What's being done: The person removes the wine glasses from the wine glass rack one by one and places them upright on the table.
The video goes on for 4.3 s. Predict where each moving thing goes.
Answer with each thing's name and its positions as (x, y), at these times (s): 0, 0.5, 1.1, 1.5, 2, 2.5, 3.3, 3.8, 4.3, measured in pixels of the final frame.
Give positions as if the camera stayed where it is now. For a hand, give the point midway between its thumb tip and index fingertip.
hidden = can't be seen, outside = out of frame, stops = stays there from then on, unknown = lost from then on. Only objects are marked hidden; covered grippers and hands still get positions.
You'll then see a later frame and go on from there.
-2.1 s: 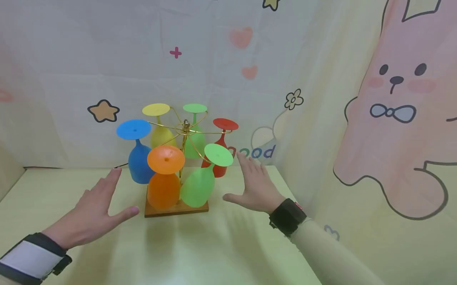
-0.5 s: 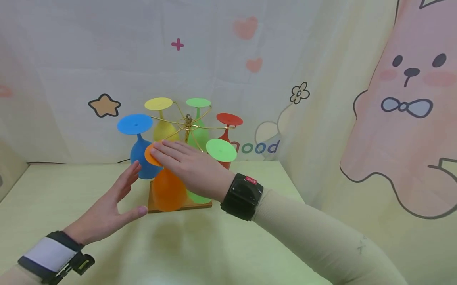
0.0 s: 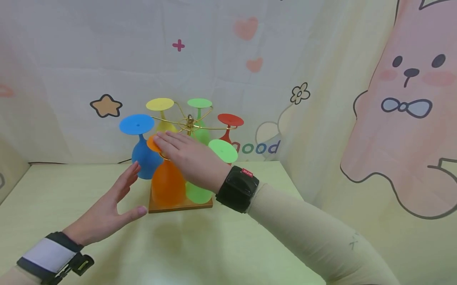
orange plastic wine glass: (169, 174) (179, 170) (180, 184) (171, 200) (154, 235) (139, 247) (161, 210) (158, 210) (147, 205)
right hand: (171, 150) (185, 144) (188, 156) (175, 177) (171, 196) (177, 214) (177, 217) (175, 219) (202, 212)

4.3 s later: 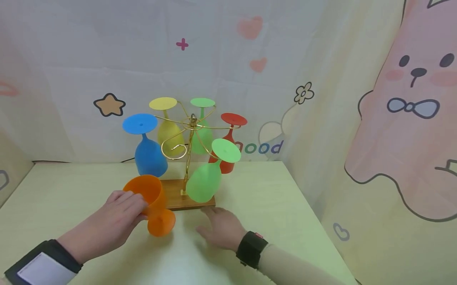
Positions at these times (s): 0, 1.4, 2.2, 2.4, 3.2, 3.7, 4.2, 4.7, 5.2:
orange plastic wine glass: (150, 204) (59, 185) (50, 187) (50, 187) (59, 184) stops
left hand: (155, 215) (75, 185) (67, 182) (66, 181) (123, 162) (175, 164) (190, 164) (185, 158) (186, 158)

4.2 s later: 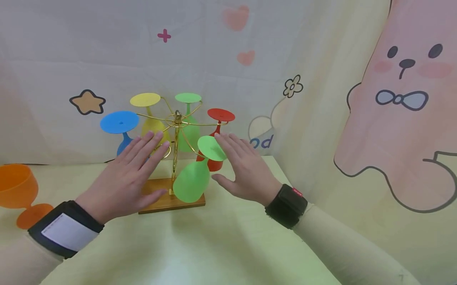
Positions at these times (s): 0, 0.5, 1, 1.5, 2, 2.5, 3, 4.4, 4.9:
green plastic wine glass: (196, 173) (196, 174) (196, 175) (195, 178) (195, 164) (212, 169) (221, 186) (197, 207) (195, 210)
left hand: (174, 165) (170, 158) (170, 158) (171, 158) (170, 157) (171, 157) (173, 157) (193, 207) (197, 219)
right hand: (219, 156) (217, 154) (216, 154) (207, 153) (206, 137) (224, 143) (234, 154) (209, 211) (200, 214)

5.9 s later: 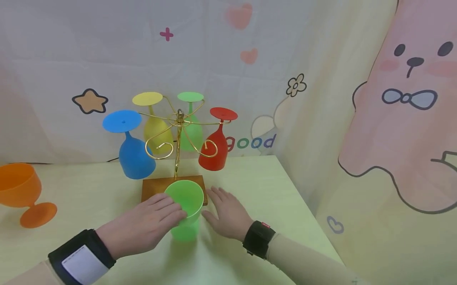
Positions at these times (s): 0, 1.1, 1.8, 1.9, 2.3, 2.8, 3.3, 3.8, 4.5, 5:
green plastic wine glass: (185, 210) (95, 201) (76, 197) (77, 196) (69, 197) stops
left hand: (187, 215) (106, 204) (86, 198) (85, 197) (92, 194) (126, 170) (177, 165) (175, 155) stops

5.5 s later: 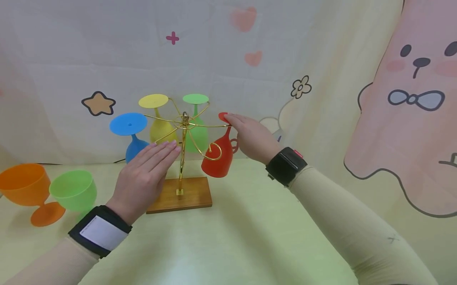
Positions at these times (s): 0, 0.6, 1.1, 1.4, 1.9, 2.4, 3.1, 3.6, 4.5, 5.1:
red plastic wine glass: (220, 149) (214, 153) (214, 146) (214, 133) (221, 127) (239, 148) (227, 195) (203, 209) (189, 204) (184, 204)
left hand: (181, 158) (181, 157) (181, 158) (181, 158) (180, 156) (180, 154) (184, 159) (180, 193) (191, 220) (183, 219)
right hand: (233, 126) (226, 130) (219, 119) (223, 109) (233, 105) (248, 128) (245, 171) (225, 194) (206, 200) (203, 201)

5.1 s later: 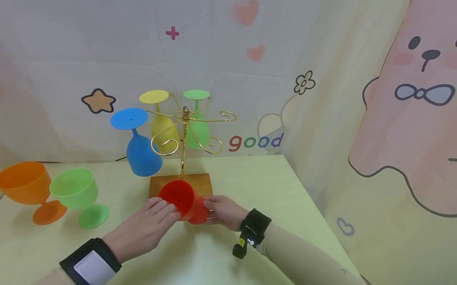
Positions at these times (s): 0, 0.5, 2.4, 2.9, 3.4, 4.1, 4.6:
red plastic wine glass: (186, 202) (165, 202) hidden hidden (36, 221) stops
left hand: (184, 218) (167, 217) unknown
right hand: (204, 199) (212, 191) unknown

